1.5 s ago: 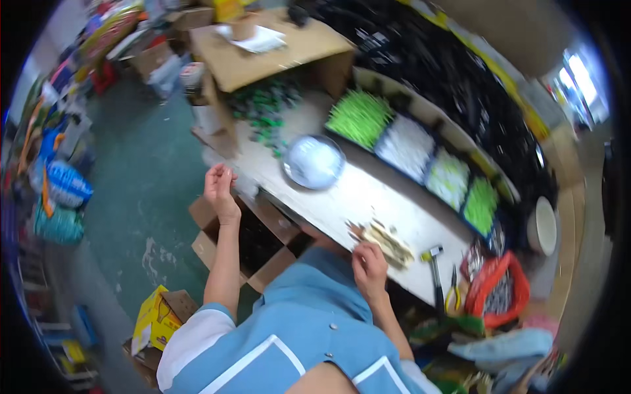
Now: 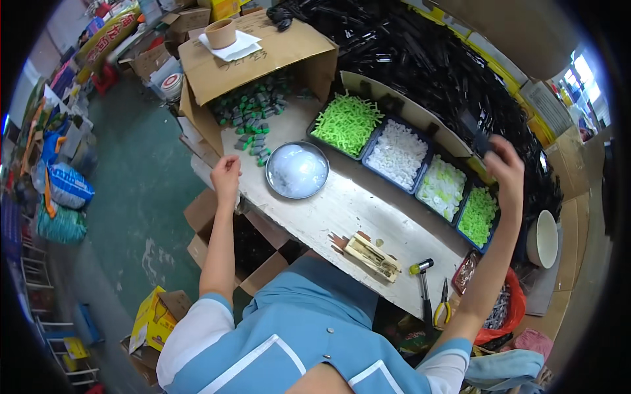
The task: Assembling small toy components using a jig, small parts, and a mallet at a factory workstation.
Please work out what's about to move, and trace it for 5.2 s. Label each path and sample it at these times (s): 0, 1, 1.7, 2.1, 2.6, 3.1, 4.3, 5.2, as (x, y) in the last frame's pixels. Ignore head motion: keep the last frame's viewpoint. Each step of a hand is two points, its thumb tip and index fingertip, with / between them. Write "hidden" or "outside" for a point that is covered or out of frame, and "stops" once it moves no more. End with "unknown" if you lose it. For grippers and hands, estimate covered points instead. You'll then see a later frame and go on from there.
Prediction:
black plastic toy shell half: (477, 140) (384, 225) (369, 252) (367, 255) (374, 257) (380, 261) stops
black plastic toy shell half: (471, 128) (408, 202) stops
gray part with green cap: hidden (254, 164) (284, 198) (347, 235) (357, 244) stops
small white plastic part: hidden hidden hidden hidden hidden hidden (393, 231) (378, 257)
left hand: (238, 160)/(238, 158) (256, 168)/(256, 158) (278, 197)/(286, 184) (344, 242)/(352, 229) (358, 247)/(360, 243) (368, 227)/(366, 220) (391, 231)/(399, 226) (376, 264)/(388, 251)
right hand: (487, 157)/(488, 141) (382, 233)/(378, 222) (359, 262)/(359, 245) (372, 255)/(371, 246) (375, 252)/(374, 250) (409, 256)/(408, 251) (454, 266)/(455, 262) (387, 269)/(383, 262)

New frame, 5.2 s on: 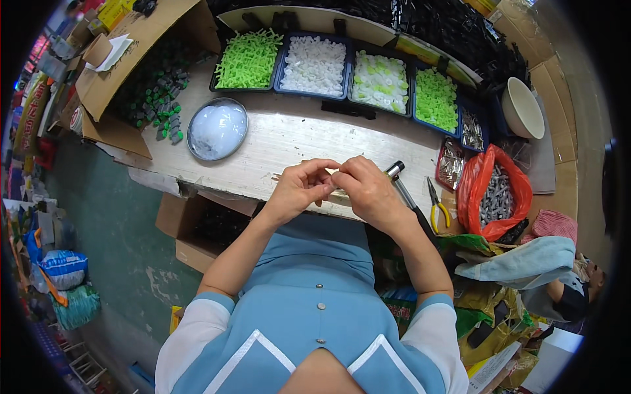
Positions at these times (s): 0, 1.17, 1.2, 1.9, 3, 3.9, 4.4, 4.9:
small whitish plastic disc: hidden hidden hidden hidden (374, 77) (327, 184) (326, 176) (320, 180)
left hand: (331, 187)/(339, 167) (311, 170)/(313, 158) (310, 171)/(313, 160) (319, 179)/(315, 170) (372, 79)/(375, 78) (323, 184)/(324, 180) (319, 176)/(325, 174) (319, 188)/(323, 172)
right hand: (346, 188)/(338, 182) (328, 176)/(330, 174) (327, 178)/(329, 175) (354, 168)/(355, 165) (397, 160)/(399, 158) (344, 182)/(335, 176) (338, 178)/(335, 170) (335, 186)/(334, 183)

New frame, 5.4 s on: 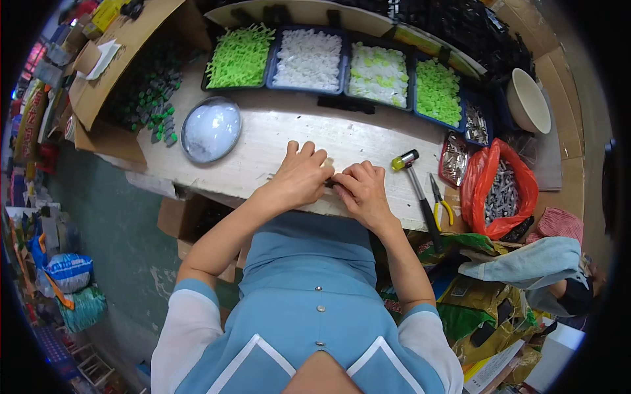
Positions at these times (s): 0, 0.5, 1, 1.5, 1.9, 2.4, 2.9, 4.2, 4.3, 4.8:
small lime-green plastic part: hidden hidden (431, 93) (361, 169) (337, 181) (336, 181) (335, 179) (326, 180) stops
tiny metal spring: hidden hidden hidden (370, 171) (343, 176) (341, 178) (339, 179) hidden hidden hidden
left hand: (320, 184)/(324, 175) (416, 103)/(417, 103) (428, 97)/(427, 92) (350, 165)/(357, 160) (330, 177)/(336, 172) (330, 181)/(336, 174) (331, 183)/(334, 174) (325, 184)/(326, 178) (326, 184)/(327, 177) (284, 117)/(278, 109)
right hand: (341, 187)/(338, 179) (446, 164)/(449, 163) (453, 166)/(450, 158) (384, 172)/(378, 167) (355, 176)/(348, 174) (348, 174)/(342, 169) (344, 184)/(344, 178) (435, 161)/(435, 153) (483, 166)/(484, 160) (484, 190)/(487, 182)

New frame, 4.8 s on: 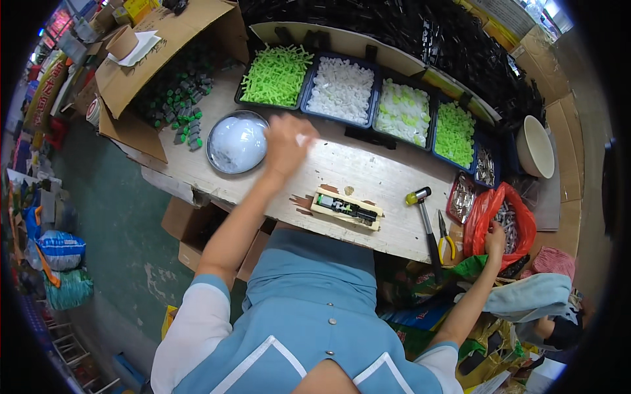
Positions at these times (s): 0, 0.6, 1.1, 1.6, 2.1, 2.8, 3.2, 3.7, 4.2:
lime-green plastic rod: hidden (278, 62) (255, 109) (223, 157) (226, 156) (335, 195) (339, 199) (349, 203) (352, 207)
gray plastic tube: hidden hidden hidden hidden (462, 203) (356, 199) (356, 203) (374, 214) (367, 213)
left hand: (314, 140)/(309, 131) (277, 63)/(274, 59) (248, 118)/(250, 106) (220, 159)/(220, 152) (224, 159)/(225, 152) (326, 190)/(329, 187) (333, 193)/(336, 190) (337, 207)/(342, 191) (344, 212)/(348, 198)
right hand: (486, 229)/(490, 221) (493, 218)/(496, 214) (496, 209)/(496, 202) (508, 212)/(511, 209) (461, 205)/(467, 197) (363, 205)/(366, 194) (362, 210)/(364, 199) (383, 217)/(382, 212) (375, 215)/(373, 211)

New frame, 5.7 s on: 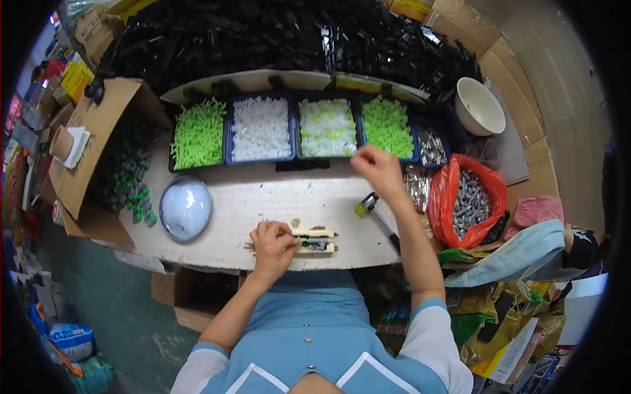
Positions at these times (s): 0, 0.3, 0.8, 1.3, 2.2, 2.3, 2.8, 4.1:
yellow-headed mallet: (385, 225) (385, 225) (385, 225) (385, 225) (385, 225) (381, 220) (338, 251) (338, 257)
black plastic toy shell cover: hidden hidden (381, 127) (292, 236) (306, 238) stops
left hand: (297, 246)/(295, 246) (298, 250)/(297, 248) (299, 243)/(298, 235) (283, 249)/(277, 229) (283, 247)/(298, 236) (281, 245)/(301, 239) stops
right hand: (356, 159)/(357, 159) (397, 70)/(388, 56) (382, 123)/(370, 108) (300, 243)/(293, 227) (372, 217)/(376, 204) (379, 217)/(383, 206) (338, 247)/(336, 234) (333, 249)/(335, 240)

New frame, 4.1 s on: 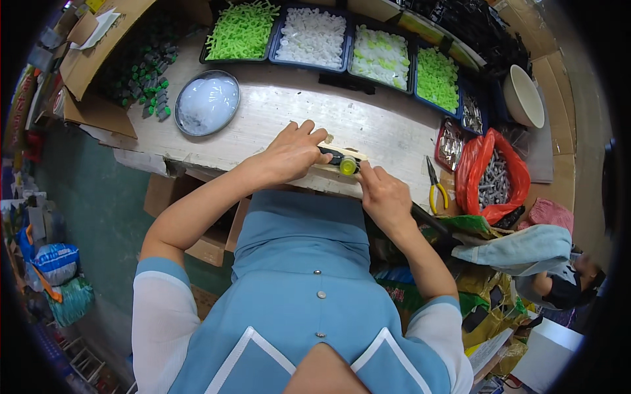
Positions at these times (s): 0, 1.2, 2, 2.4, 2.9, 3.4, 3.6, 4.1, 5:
yellow-headed mallet: (371, 181) (340, 145) (392, 138) (410, 142) stops
black plastic toy shell half: (334, 161) (334, 161) (334, 161) (343, 145) (346, 90) (320, 119) (322, 113) (331, 85) (331, 85)
black plastic toy shell half: (347, 82) (347, 82) (347, 82) (347, 82) (347, 82) (344, 86) (352, 100) (329, 147) (324, 154)
black plastic toy shell cover: (334, 157) (319, 151) (332, 159) (343, 142) (346, 87) (320, 116) (322, 110) (331, 83) (331, 83)
left hand: (304, 158)/(330, 157) (330, 190)/(338, 176) (312, 166)/(322, 153) (322, 145)/(333, 132) (327, 100)/(333, 95) (295, 122)/(310, 117) (301, 118)/(317, 112) (300, 90)/(304, 86) (175, 118)/(165, 116)
right hand: (361, 175)/(365, 166) (331, 141)/(338, 143) (379, 131)/(381, 133) (414, 133)/(415, 125) (407, 23)/(406, 20) (348, 103)/(343, 93) (360, 110)/(353, 101) (337, 163)/(330, 150) (321, 167)/(307, 148)

